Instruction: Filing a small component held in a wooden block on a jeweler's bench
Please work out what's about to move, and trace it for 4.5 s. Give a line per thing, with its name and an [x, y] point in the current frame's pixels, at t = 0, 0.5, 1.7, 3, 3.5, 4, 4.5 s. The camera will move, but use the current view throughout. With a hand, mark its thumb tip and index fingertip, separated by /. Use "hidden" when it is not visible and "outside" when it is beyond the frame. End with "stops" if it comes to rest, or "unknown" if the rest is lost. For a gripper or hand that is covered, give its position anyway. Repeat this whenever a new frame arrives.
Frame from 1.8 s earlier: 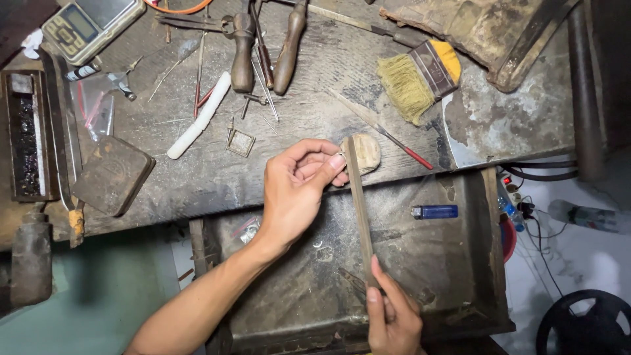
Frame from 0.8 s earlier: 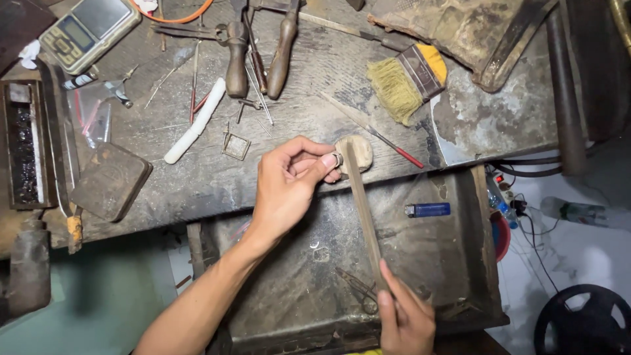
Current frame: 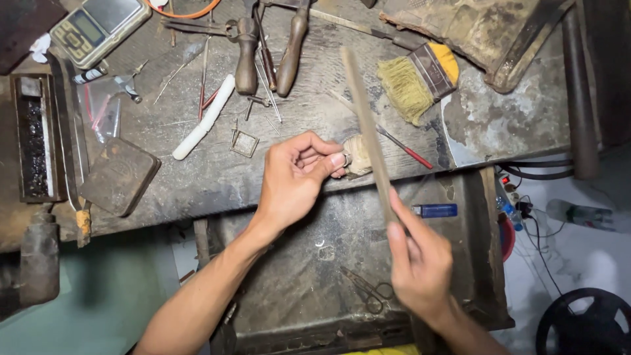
small silver ring: [345, 159] [342, 160] [343, 156] [338, 147] [340, 152] [336, 162] [331, 164]
large flat metal file: [372, 143] [348, 150] [393, 160] [406, 205] stops
left hand: [343, 160]/[339, 157] [341, 158]/[336, 158] [341, 160]/[343, 146] [345, 156]/[343, 137] [344, 162]/[341, 137] [340, 175]/[336, 137] [335, 174]/[330, 156]
right hand: [392, 230]/[395, 199] [371, 218]/[372, 187] [407, 230]/[422, 199] [490, 165]/[486, 164] [491, 202]/[486, 197] [571, 227]/[565, 214] [437, 248]/[439, 229]

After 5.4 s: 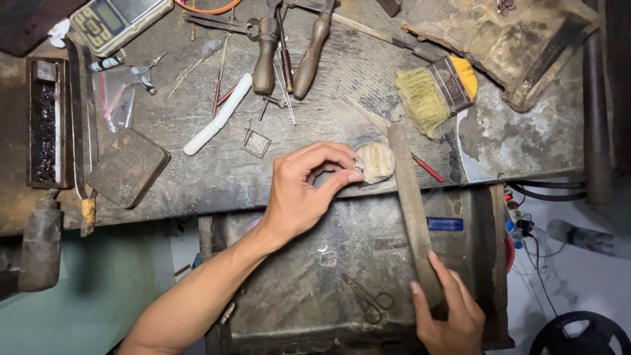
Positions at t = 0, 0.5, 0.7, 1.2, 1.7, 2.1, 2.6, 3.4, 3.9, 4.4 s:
large flat metal file: [414, 217] [380, 228] [374, 230] [366, 172] [372, 156] [378, 228] [362, 144] [382, 235] [352, 129] [381, 245]
left hand: [362, 174]/[353, 172] [362, 178]/[361, 158] [356, 174]/[355, 156] [354, 165]/[352, 162] [357, 164]/[355, 160] [354, 164]/[353, 160] [355, 170]/[350, 159] [353, 165]/[355, 162] stops
right hand: [415, 281]/[432, 256] [402, 306]/[402, 276] [387, 305]/[390, 277] [382, 248]/[384, 216] [393, 244]/[396, 213] [387, 300]/[395, 271] [370, 225]/[375, 192] [393, 312]/[397, 285] [382, 219]/[379, 188] [392, 313]/[397, 287]

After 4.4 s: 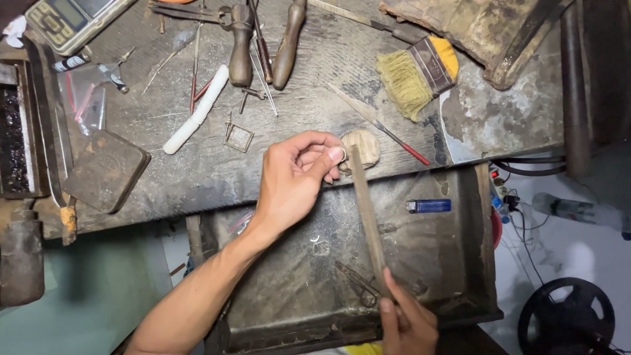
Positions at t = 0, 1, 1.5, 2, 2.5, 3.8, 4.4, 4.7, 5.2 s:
large flat metal file: [372, 232] [361, 209] [343, 113] [360, 146] [355, 177] [373, 167] [337, 124] [378, 215] [341, 125]
right hand: [386, 297]/[389, 272] [369, 278]/[373, 251] [359, 192]/[357, 159] [378, 231]/[382, 198] [366, 246]/[369, 216] [387, 247]/[391, 216] [364, 188]/[358, 153] [392, 288]/[395, 260] [366, 190]/[358, 159]

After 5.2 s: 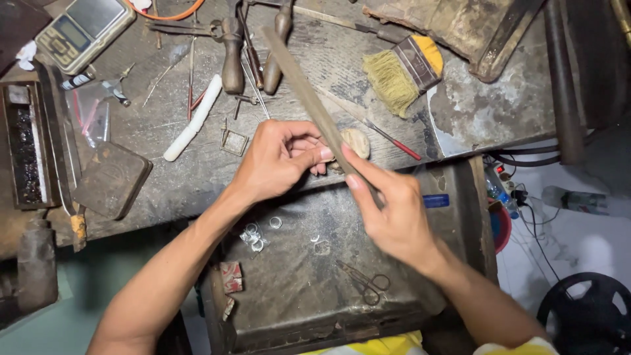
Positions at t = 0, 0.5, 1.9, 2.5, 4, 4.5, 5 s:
small silver ring: [331, 153] [332, 152] [325, 155] [312, 158] [301, 148] [276, 131] hidden
large flat metal file: [321, 118] [357, 190] [396, 205] [419, 236] [425, 234] stops
yellow-handled paintbrush: [405, 72] [405, 72] [405, 72] [405, 72] [405, 72] [387, 69] [392, 81]
red-handled needle file: [372, 125] [372, 125] [372, 125] [372, 125] [288, 39] [278, 37] [278, 37]
left hand: [328, 155]/[332, 147] [331, 153]/[331, 148] [328, 167]/[317, 124] [322, 162]/[312, 153] [310, 153]/[300, 156] [285, 140]/[281, 117] [307, 57]/[325, 42]
right hand: [355, 183]/[345, 153] [370, 256]/[376, 227] [395, 255]/[415, 227] [445, 266]/[447, 251] [348, 50]/[350, 51] [372, 92]/[429, 58] [373, 106]/[406, 32]

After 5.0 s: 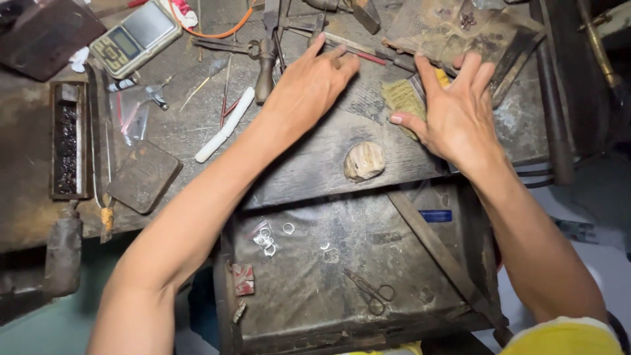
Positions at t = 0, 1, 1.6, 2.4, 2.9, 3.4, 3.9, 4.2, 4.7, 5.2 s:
yellow-handled paintbrush: [414, 95] [380, 40] [377, 75] [351, 76] [332, 87] [315, 92] [331, 92] [358, 88] [380, 104] [409, 181]
file with stout wooden handle: [264, 75] hidden [265, 52] [244, 27] [217, 60] stops
file with slim wooden handle: [305, 69] [305, 69] [290, 44] [272, 16] [273, 33] [267, 50] [264, 55] stops
curved white stick: [228, 127] [228, 127] [228, 127] [214, 125] [205, 123] stops
dark metal pliers: [231, 46] [231, 46] [231, 46] [220, 62] [232, 34] [240, 44] stops
thin silver strip: [286, 107] [286, 107] [286, 107] [286, 107] [290, 122] [277, 115] [266, 109] stops
left hand: [336, 73]/[352, 61] [316, 60]/[316, 54] [321, 51]/[322, 63] [269, 45]/[279, 41] [294, 80]/[291, 70] [280, 92]/[279, 90] [312, 178]/[312, 163] [313, 174]/[315, 159] [313, 175]/[316, 158] [308, 172]/[310, 159]
right hand: [391, 119]/[422, 57] [402, 47]/[372, 32] [404, 81]/[370, 70] [372, 74]/[345, 66] [359, 87]/[332, 95] [355, 90]/[312, 92] [362, 104]/[324, 98] [381, 130]/[353, 124] [413, 110]/[369, 99] [452, 199]/[402, 178]

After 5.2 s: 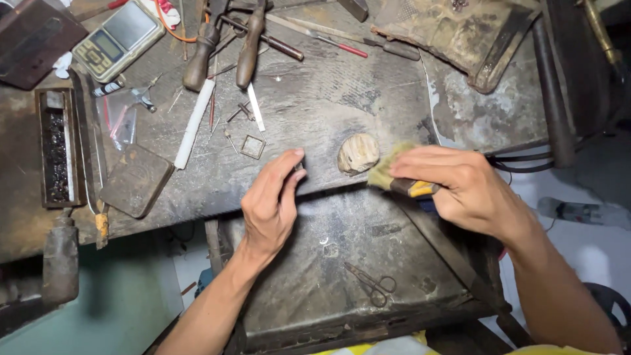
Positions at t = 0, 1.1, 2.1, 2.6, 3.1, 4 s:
small silver ring: [299, 166] [291, 165] [282, 169] [295, 174] stops
yellow-handled paintbrush: [402, 176] hidden [312, 185] [441, 120] [460, 108] [460, 108]
left hand: [299, 171]/[300, 157] [284, 168]/[285, 159] [285, 168]/[281, 161] [296, 170]/[292, 169] [314, 171]/[304, 169] [305, 171]/[298, 170]
right hand: [447, 191]/[395, 172] [338, 101]/[330, 95] [330, 202]/[306, 185] [448, 128]/[474, 78] [434, 217]/[424, 213] [408, 212]/[398, 196]

